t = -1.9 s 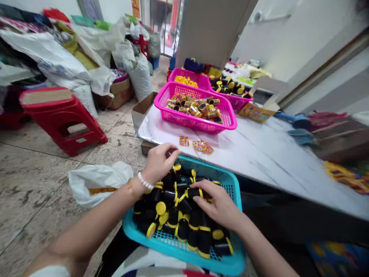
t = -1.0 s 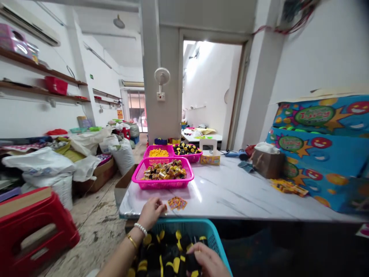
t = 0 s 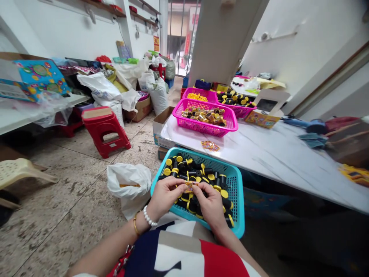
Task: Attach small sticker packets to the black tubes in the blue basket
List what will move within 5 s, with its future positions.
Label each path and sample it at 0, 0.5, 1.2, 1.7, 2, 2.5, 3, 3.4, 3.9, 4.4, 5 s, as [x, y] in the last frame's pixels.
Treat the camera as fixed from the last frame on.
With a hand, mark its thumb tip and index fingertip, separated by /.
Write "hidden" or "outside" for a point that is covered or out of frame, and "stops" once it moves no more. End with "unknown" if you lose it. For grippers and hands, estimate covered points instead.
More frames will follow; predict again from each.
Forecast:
orange printed sticker sleeve: [190, 185] [182, 185] [189, 183] [192, 183] [190, 182] [190, 183] [191, 184] [191, 185] [197, 183] [196, 181] [198, 185]
black tube with yellow cap: [196, 200] [197, 197] [205, 182] [202, 184] [199, 185] [199, 184] [196, 185] [194, 187] [199, 185] [198, 183] [201, 187]
left hand: [187, 186]/[188, 185] [183, 181]/[181, 185] [189, 180]/[188, 181] [191, 179]/[190, 181] [188, 179]/[188, 183] [189, 180]/[189, 184] [195, 188]/[195, 182] [195, 186]/[196, 185] [198, 183]/[198, 180] [198, 182]/[199, 180] [197, 179]/[200, 185]
right hand: [194, 186]/[191, 190] [196, 188]/[193, 184] [205, 185]/[203, 177] [202, 186]/[199, 174] [200, 187]/[197, 180] [200, 189]/[198, 181] [198, 190]/[197, 177] [199, 194]/[197, 184] [203, 190]/[202, 181] [202, 186]/[200, 179] [205, 188]/[207, 185]

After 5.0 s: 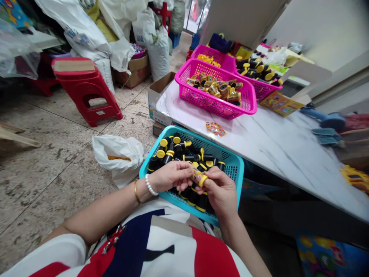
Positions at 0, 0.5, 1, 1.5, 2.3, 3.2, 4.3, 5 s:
orange printed sticker sleeve: [197, 177] [196, 177] [194, 172] [195, 172] [194, 173] [196, 174] [197, 167] [195, 166]
black tube with yellow cap: [199, 178] [197, 178] [195, 173] [196, 174] [195, 175] [197, 175] [198, 168] [196, 168]
left hand: [196, 170]/[198, 175] [198, 173]/[195, 177] [196, 173]/[195, 168] [196, 166]/[193, 173] [199, 171]/[197, 173] [197, 163]/[193, 176] [199, 157]/[194, 166] [197, 160]/[195, 161]
right hand: [205, 180]/[207, 177] [199, 180]/[198, 171] [202, 171]/[197, 170] [201, 178]/[202, 170] [198, 180]/[196, 168] [203, 176]/[203, 171] [197, 176]/[201, 163] [197, 169]/[196, 169]

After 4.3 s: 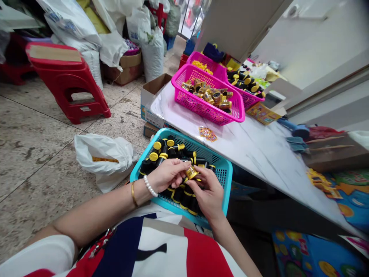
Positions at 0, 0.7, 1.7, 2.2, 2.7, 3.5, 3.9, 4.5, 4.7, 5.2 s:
orange printed sticker sleeve: hidden hidden hidden hidden [205, 129] [201, 174] [198, 174] [191, 176] [189, 172] [178, 166]
left hand: [193, 163]/[188, 172] [192, 166]/[189, 166] [166, 168]/[168, 169] [184, 168]/[186, 171] [207, 129]/[205, 129] [198, 167]/[194, 172] [194, 172]/[193, 172] [191, 175]/[185, 171] [191, 177]/[186, 176] [178, 164]/[177, 168]
right hand: [190, 181]/[195, 168] [191, 175]/[190, 174] [187, 164]/[184, 156] [191, 184]/[190, 175] [190, 183]/[186, 175] [204, 170]/[198, 176] [201, 171]/[196, 179] [198, 172]/[194, 178] [196, 173]/[193, 179] [222, 149]/[218, 153]

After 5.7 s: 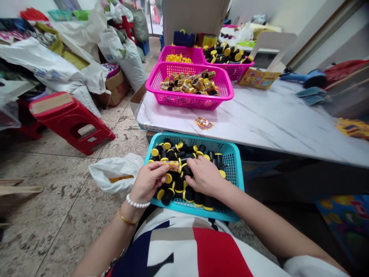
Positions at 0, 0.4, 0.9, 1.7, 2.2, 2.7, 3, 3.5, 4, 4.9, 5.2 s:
orange printed sticker sleeve: [174, 166] [169, 161] [180, 161] [178, 165] [183, 166] [188, 166] [187, 169] [187, 170] [185, 166] [189, 167] [188, 177]
black tube with yellow cap: hidden [188, 161] [194, 156] [191, 164] [187, 166] [190, 166] [190, 172] [189, 172] [187, 167] [191, 168] [189, 179]
left hand: [171, 166]/[171, 166] [167, 161]/[166, 162] [177, 160]/[177, 160] [176, 166]/[174, 156] [193, 169]/[192, 160] [193, 168]/[195, 160] [191, 168]/[192, 163] [187, 165]/[190, 173] [185, 163]/[190, 165] [193, 168]/[193, 164] [188, 164]/[191, 171]
right hand: [187, 176]/[189, 170] [188, 167]/[184, 157] [195, 157]/[193, 152] [190, 168]/[194, 159] [195, 171]/[189, 157] [194, 171]/[192, 156] [196, 174]/[193, 167] [195, 175]/[195, 171] [196, 166]/[194, 156] [198, 167]/[192, 161] [194, 182]/[192, 177]

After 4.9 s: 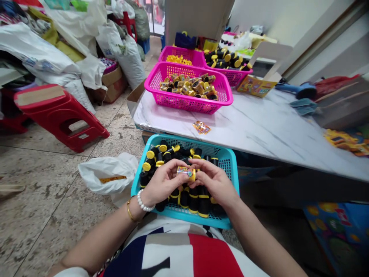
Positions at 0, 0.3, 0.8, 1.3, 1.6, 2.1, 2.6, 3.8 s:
orange printed sticker sleeve: [185, 172] [184, 183] hidden hidden hidden hidden hidden hidden
black tube with yellow cap: [188, 173] [185, 185] hidden hidden hidden hidden hidden hidden
orange printed sticker sleeve: hidden hidden hidden hidden [202, 126] [201, 127] [200, 125] [182, 167]
left hand: [190, 174]/[190, 168] [184, 169]/[188, 175] [171, 177]/[174, 174] [164, 171]/[165, 170] [169, 169]/[170, 168] [177, 157]/[177, 160] [178, 152]/[178, 156] [176, 167]/[180, 167]
right hand: [195, 173]/[189, 166] [190, 188]/[188, 183] [205, 94]/[206, 76] [182, 167]/[179, 162] [205, 125]/[202, 126] [205, 123]/[203, 125] [204, 125]/[203, 125] [186, 162]/[187, 173]

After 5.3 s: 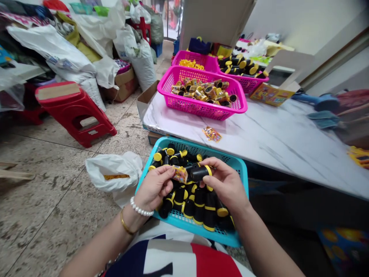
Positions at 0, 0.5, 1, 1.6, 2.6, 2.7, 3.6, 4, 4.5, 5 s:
orange printed sticker sleeve: [180, 174] [180, 173] [186, 172] [188, 179] [191, 182] [190, 179] [193, 183] [196, 176] [196, 180] [185, 173]
black tube with yellow cap: [200, 173] [193, 175] [196, 174] [191, 180] [193, 184] [193, 185] [194, 186] [198, 180] [197, 183] [187, 176]
left hand: [178, 169]/[177, 173] [179, 168]/[178, 172] [180, 172]/[180, 166] [196, 182]/[198, 175] [193, 177]/[192, 183] [194, 176]/[195, 182] [196, 173]/[194, 186] [201, 169]/[196, 181] [197, 170]/[195, 182] [189, 172]/[189, 179]
right hand: [202, 176]/[201, 165] [194, 177]/[195, 169] [194, 180]/[197, 169] [202, 188]/[197, 177] [199, 190]/[198, 182] [198, 192]/[197, 185] [199, 190]/[197, 188] [204, 183]/[202, 180] [199, 188]/[200, 183] [193, 182]/[191, 178]

